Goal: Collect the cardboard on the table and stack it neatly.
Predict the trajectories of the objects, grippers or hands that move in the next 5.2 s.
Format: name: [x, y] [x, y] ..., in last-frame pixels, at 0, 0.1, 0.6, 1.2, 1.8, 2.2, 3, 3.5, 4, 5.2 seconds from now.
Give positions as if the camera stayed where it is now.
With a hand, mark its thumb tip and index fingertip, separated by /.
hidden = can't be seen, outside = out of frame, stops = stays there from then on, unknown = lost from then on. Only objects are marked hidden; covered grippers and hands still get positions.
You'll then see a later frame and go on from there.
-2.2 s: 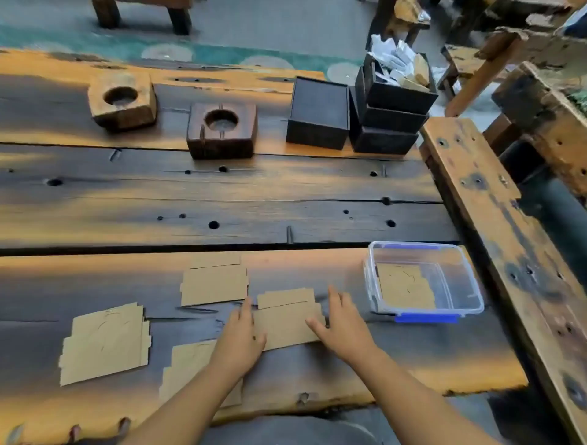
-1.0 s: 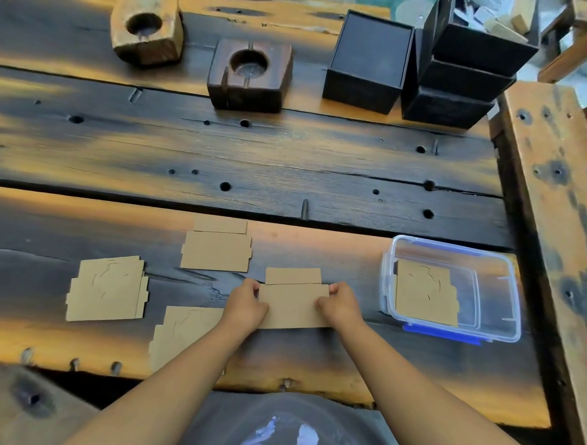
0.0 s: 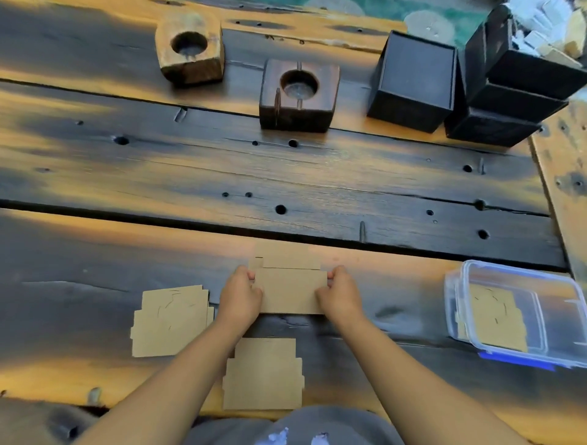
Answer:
brown cardboard sheet: [290, 286] [285, 281] [281, 270] [280, 271] [282, 275] [289, 322] [276, 386] [263, 378] [265, 378] [237, 374]
left hand: [257, 285]/[255, 280] [253, 279]/[250, 276] [251, 268]/[249, 264] [250, 274]/[244, 267] [252, 279]/[245, 273] [256, 326]/[246, 321] [243, 396]/[229, 391] [232, 386]/[219, 382] [235, 384]/[223, 376] [204, 384]/[201, 381]
right hand: [325, 290]/[326, 282] [319, 285]/[321, 276] [314, 276]/[312, 268] [310, 278]/[314, 270] [313, 283]/[321, 277] [325, 324]/[333, 321] [310, 384]/[320, 381] [295, 383]/[304, 380] [299, 381]/[305, 379] [273, 366]/[284, 363]

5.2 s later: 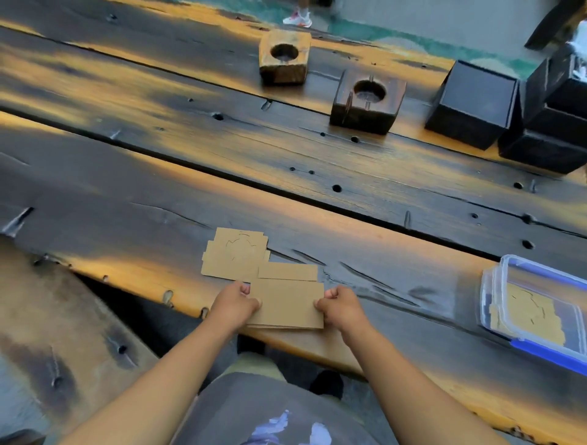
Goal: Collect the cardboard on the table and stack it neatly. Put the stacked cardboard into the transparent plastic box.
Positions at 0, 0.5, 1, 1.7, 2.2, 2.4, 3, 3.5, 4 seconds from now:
brown cardboard sheet: [286, 298] [247, 257] [239, 251] [238, 250] [279, 264] [324, 284] [476, 391] [552, 389] outside
left hand: [259, 300]/[256, 298] [223, 258]/[215, 251] [217, 251]/[208, 246] [217, 255]/[209, 249] [257, 261]/[252, 253] [301, 279]/[295, 266] [446, 375]/[431, 350] [517, 369]/[506, 349] [559, 325]/[548, 305]
right hand: [315, 303]/[326, 300] [275, 265]/[283, 260] [267, 260]/[273, 255] [263, 253]/[270, 252] [304, 273]/[311, 274] [349, 299]/[359, 302] [502, 423]/[527, 439] [584, 423]/outside outside

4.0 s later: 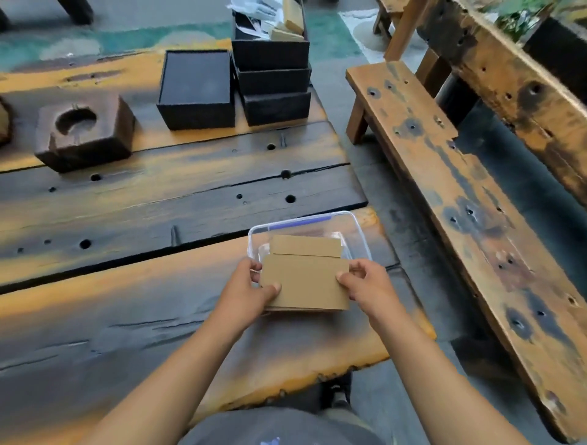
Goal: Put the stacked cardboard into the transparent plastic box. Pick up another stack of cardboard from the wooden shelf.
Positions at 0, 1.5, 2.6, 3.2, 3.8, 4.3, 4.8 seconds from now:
brown cardboard sheet: [305, 274] [306, 257] [304, 269] [304, 268] [303, 267] [303, 267] hidden
left hand: [278, 284]/[266, 270] [284, 273]/[280, 263] [288, 280]/[281, 274] [292, 273]/[283, 270] [295, 320]/[282, 308] outside outside
right hand: [337, 274]/[338, 272] [331, 252]/[332, 248] [328, 266]/[330, 263] [324, 265]/[328, 256] [313, 291]/[312, 278] outside/[189, 423] outside

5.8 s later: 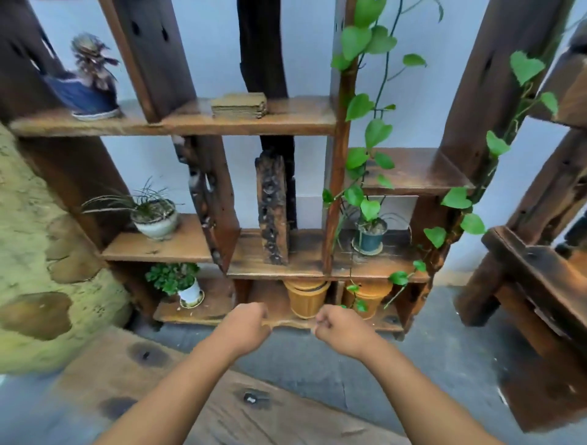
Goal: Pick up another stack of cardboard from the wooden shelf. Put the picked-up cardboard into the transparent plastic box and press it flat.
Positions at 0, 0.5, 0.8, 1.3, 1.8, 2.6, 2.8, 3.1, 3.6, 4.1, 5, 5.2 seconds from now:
thick stack of brown cardboard: [239, 105] [239, 105] [239, 105] [239, 105] [238, 104] [241, 106] [237, 103] [222, 108] [173, 243] outside hidden hidden
left hand: [269, 326]/[265, 318] [224, 200]/[224, 197] [204, 135]/[205, 135] [203, 94]/[200, 100] [224, 92]/[218, 99] [226, 98]/[223, 96] [224, 94]/[217, 94] [206, 100]/[202, 102] [153, 245]/[150, 245] outside unknown
right hand: [314, 328]/[319, 326] [251, 193]/[259, 191] [227, 134]/[236, 135] [246, 91]/[254, 92] [252, 94]/[268, 90] [248, 102]/[262, 94] [241, 103]/[258, 94] [226, 107]/[245, 105] [190, 244]/[190, 231] [60, 420]/[42, 402] outside unknown

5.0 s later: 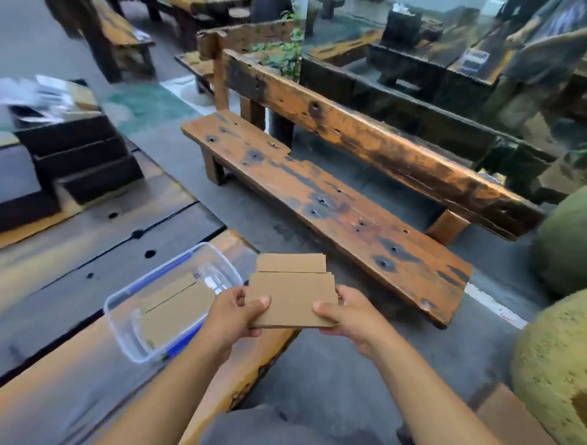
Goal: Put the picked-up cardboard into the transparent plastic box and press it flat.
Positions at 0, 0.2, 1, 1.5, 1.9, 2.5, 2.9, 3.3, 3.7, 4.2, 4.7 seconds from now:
thick stack of brown cardboard: [292, 293] [267, 291] [205, 323] [161, 295] [165, 298] [176, 305] [176, 308] [175, 308] [177, 308] stops
left hand: [267, 297]/[265, 296] [245, 302]/[243, 298] [185, 346]/[182, 343] [141, 310]/[132, 318] [149, 315]/[143, 324] [156, 324]/[149, 333] [160, 321]/[147, 332] [161, 315]/[153, 321] [166, 312]/[155, 321] [171, 318]/[164, 320] [170, 305]/[162, 310]
right hand: [315, 306]/[317, 295] [292, 296]/[292, 291] [230, 307]/[228, 309] [186, 283]/[195, 283] [187, 284]/[195, 281] [197, 292]/[210, 288] [198, 298]/[209, 295] [191, 300]/[198, 293] [187, 297]/[196, 293] [193, 298]/[202, 293] [177, 291]/[189, 289]

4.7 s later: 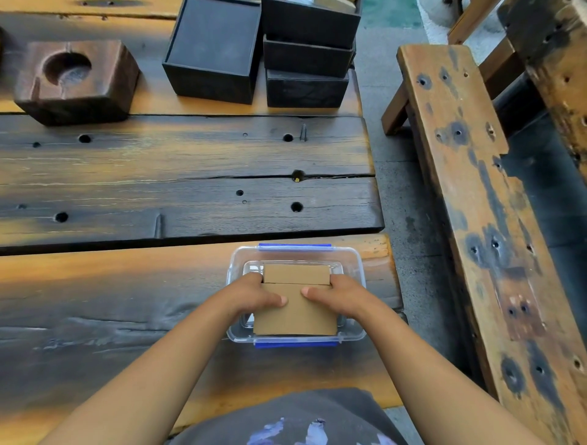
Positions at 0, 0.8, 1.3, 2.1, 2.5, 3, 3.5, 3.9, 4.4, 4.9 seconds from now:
thick stack of brown cardboard: [295, 302] [296, 305] [299, 312] [298, 316] [295, 316] [295, 317] [296, 303] stops
left hand: [288, 298]/[278, 288] [287, 308]/[279, 294] [285, 318]/[278, 304] [279, 312]/[281, 303] [280, 313]/[275, 305] [283, 320]/[275, 306] [290, 307]/[271, 279] [295, 304]/[271, 273] [295, 303]/[266, 270] [293, 299]/[276, 285]
right hand: [302, 288]/[311, 283] [301, 288]/[313, 282] [305, 299]/[316, 286] [308, 310]/[317, 300] [304, 311]/[312, 300] [304, 311]/[312, 297] [302, 295]/[314, 273] [301, 292]/[313, 272] [301, 298]/[313, 272] [303, 292]/[313, 281]

